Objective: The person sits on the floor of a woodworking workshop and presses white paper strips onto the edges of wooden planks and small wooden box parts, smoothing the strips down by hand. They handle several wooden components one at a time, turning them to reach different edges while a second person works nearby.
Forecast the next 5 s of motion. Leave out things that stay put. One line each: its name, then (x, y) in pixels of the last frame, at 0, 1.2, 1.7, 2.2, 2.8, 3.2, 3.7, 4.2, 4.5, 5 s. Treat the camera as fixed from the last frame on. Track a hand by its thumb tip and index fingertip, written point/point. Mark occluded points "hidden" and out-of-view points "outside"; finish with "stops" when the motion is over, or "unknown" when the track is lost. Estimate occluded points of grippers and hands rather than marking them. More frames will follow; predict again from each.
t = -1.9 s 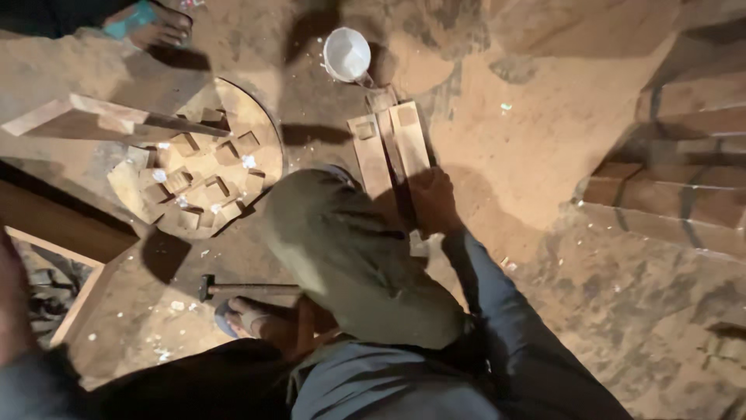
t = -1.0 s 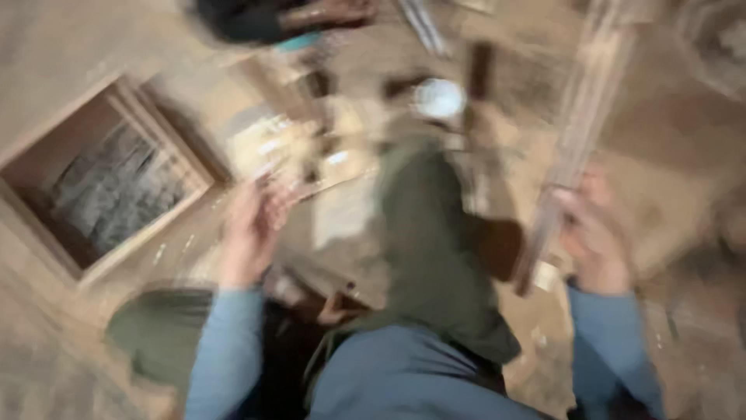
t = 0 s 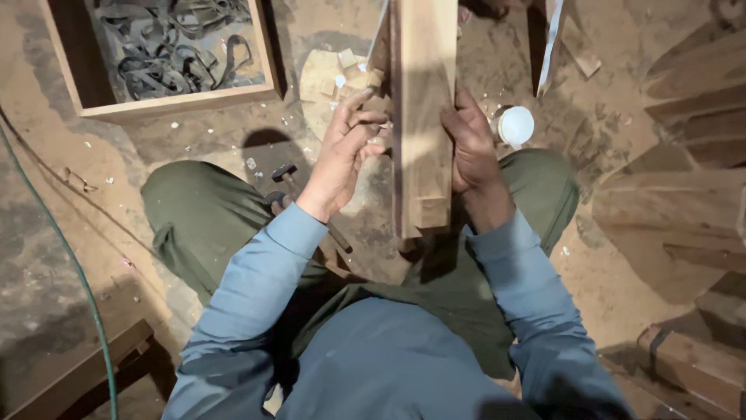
wooden plank with end blocks and dark edge streak: (424, 105) (333, 86) (257, 93) (279, 63) (283, 49) (317, 78) (357, 104) (349, 111) (350, 115) (342, 103)
glue-coated putty knife: (525, 151) (525, 151) (520, 136) (521, 130) (525, 139) (537, 135) (617, 29) outside outside (414, 17)
left hand: (373, 132)/(373, 95) (324, 101)/(337, 97) (244, 79)/(235, 76) (271, 64)/(267, 71) (275, 74)/(288, 74) (291, 84)/(325, 90) (325, 107)/(356, 97) (313, 116)/(351, 101) (313, 119)/(357, 105) (307, 107)/(348, 87)
right hand: (442, 106)/(430, 78) (558, 120)/(557, 115) (506, 150)/(518, 142) (536, 129)/(534, 129) (533, 148)/(532, 139) (546, 143)/(544, 137) (635, 85)/(607, 68) (442, 27)/outside (434, 28)/outside (427, 75)/(436, 15)

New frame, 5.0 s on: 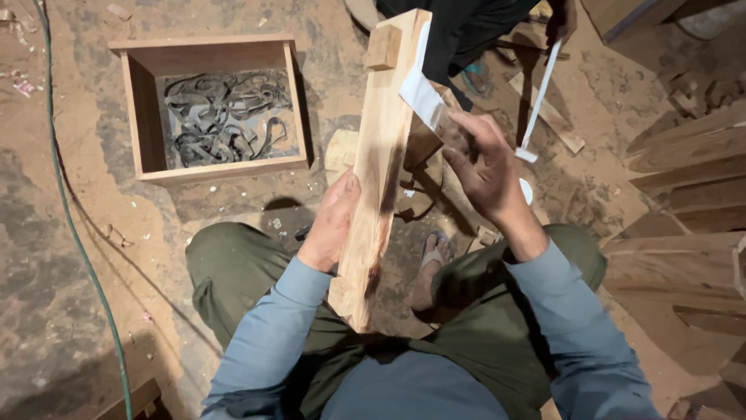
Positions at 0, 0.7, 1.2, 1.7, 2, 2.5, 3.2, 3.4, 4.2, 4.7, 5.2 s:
wooden plank with end blocks and dark edge streak: (379, 173) (362, 165) (358, 165) (355, 165) (348, 159) (347, 162) (341, 161) (343, 160) (337, 164) (336, 163) (350, 170)
glue-coated putty knife: (436, 114) (420, 229) (387, 168) (387, 209) (392, 244) (420, 280) (397, 264) (394, 253) (396, 294) (400, 288) (396, 123)
left hand: (354, 175)/(382, 161) (337, 171)/(367, 158) (335, 165)/(365, 158) (331, 165)/(362, 162) (323, 164)/(354, 158) (323, 164)/(352, 157) (317, 161)/(346, 154) (318, 163)/(346, 155) (311, 160)/(339, 146) (312, 160)/(338, 147) (326, 169)/(353, 159)
right hand: (445, 153)/(452, 113) (450, 256)/(450, 220) (407, 208)/(399, 181) (401, 241)/(393, 211) (426, 272)/(401, 242) (461, 299)/(430, 273) (433, 275)/(407, 253) (438, 276)/(406, 252) (442, 310)/(409, 291) (446, 295)/(411, 285) (426, 149)/(415, 122)

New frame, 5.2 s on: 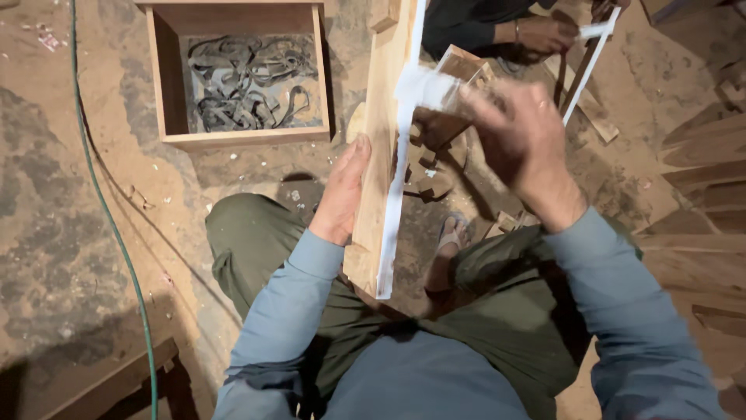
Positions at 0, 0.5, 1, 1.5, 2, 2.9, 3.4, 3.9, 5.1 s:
wooden plank with end blocks and dark edge streak: (386, 142) (390, 143) (387, 141) (393, 146) (397, 151) (387, 143) (382, 138) (377, 136) (374, 132)
glue-coated putty knife: (443, 93) (439, 84) (453, 109) outside outside (433, 160) (400, 136) (444, 165) (421, 224)
left hand: (362, 139)/(388, 131) (365, 140)/(395, 135) (362, 139)/(392, 133) (368, 146)/(397, 133) (369, 150)/(400, 142) (361, 144)/(391, 129) (356, 138)/(386, 128) (353, 139)/(382, 130) (347, 137)/(377, 128)
right hand: (472, 124)/(466, 93) (448, 125)/(450, 84) (501, 140)/(482, 108) (529, 25)/outside outside (472, 198)/(450, 165) (429, 178)/(423, 138) (480, 197)/(463, 167) (466, 240)/(441, 208)

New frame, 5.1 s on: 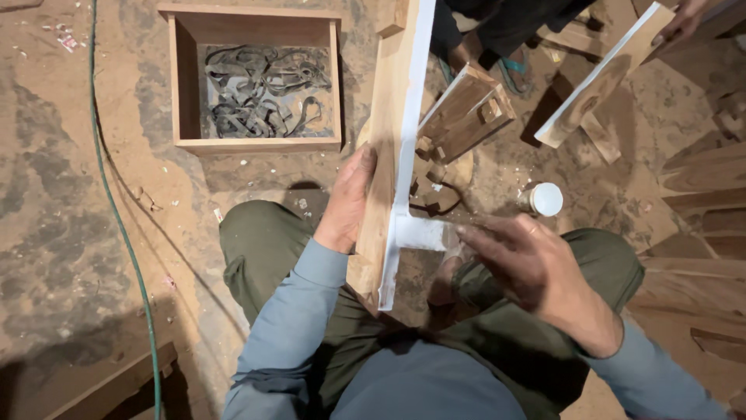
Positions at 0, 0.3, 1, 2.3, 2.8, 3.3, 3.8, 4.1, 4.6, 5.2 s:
wooden plank with end blocks and dark edge streak: (394, 146) (396, 146) (386, 145) (371, 152) (376, 146) (386, 149) (389, 148) (381, 144) (381, 145) (379, 134)
glue-coated putty knife: (441, 236) (432, 209) (424, 282) (424, 193) (397, 216) (409, 215) (437, 194) (411, 289) (401, 256) (429, 259)
left hand: (369, 150)/(396, 142) (371, 149)/(396, 142) (362, 143)/(387, 133) (355, 145)/(389, 133) (362, 143)/(394, 131) (370, 144)/(400, 140) (368, 144)/(395, 147) (360, 143)/(386, 141) (358, 144)/(384, 142) (359, 134)/(384, 129)
right hand: (483, 252)/(462, 221) (470, 248)/(455, 215) (481, 286)/(443, 262) (462, 235)/(449, 209) (430, 238)/(417, 214) (449, 237)/(425, 222) (477, 231)/(464, 201) (475, 296)/(438, 272) (446, 286)/(421, 255) (514, 287)/(464, 246)

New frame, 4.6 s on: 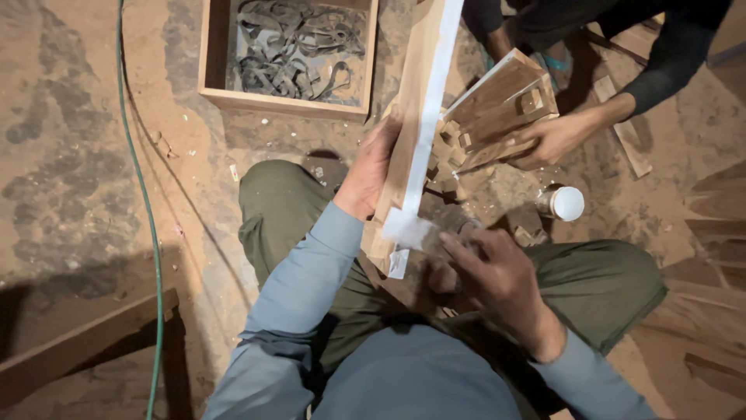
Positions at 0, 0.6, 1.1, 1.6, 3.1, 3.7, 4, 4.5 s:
wooden plank with end blocks and dark edge streak: (417, 119) (420, 106) (422, 117) (418, 118) (421, 114) (373, 118) (380, 116) (422, 187)
glue-coated putty knife: (424, 236) (459, 241) (471, 231) (437, 294) (441, 238) outside (581, 225) (572, 232)
left hand: (394, 114)/(420, 116) (400, 103)/(425, 101) (402, 106)/(428, 106) (397, 110)/(422, 109) (399, 107)/(428, 108) (363, 116)/(383, 112) (370, 118)/(391, 120) (416, 175)/(430, 185)
right hand: (464, 273)/(446, 238) (540, 283)/(496, 234) (521, 276)/(499, 232) (499, 289)/(474, 279) (478, 258)/(471, 234) (737, 252)/(739, 247) (593, 235)/(597, 232) (629, 207)/(636, 207)

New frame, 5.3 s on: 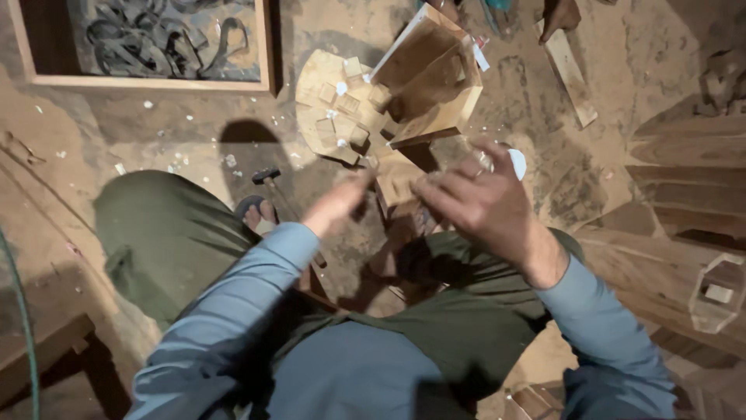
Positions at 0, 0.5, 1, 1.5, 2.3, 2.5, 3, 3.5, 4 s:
wooden plank with end blocks and dark edge streak: (402, 204) (417, 157) (418, 154) (426, 149) stops
wooden plank with end blocks: (441, 119) (441, 117) (441, 116) (440, 115) (435, 112) (436, 110) (432, 110) (430, 110) (425, 111)
left hand: (375, 163)/(381, 182) (409, 164)/(403, 140) (409, 167)/(404, 139) (422, 156)/(417, 132) (420, 153)/(416, 130) (419, 153)/(415, 129) (423, 153)/(420, 128) stops
right hand: (436, 201)/(415, 184) (454, 151)/(457, 123) (460, 125)/(483, 89) (448, 126)/(476, 97) (445, 126)/(476, 92) (450, 127)/(480, 91) (448, 127)/(467, 99) (444, 125)/(469, 90) (440, 127)/(462, 93)

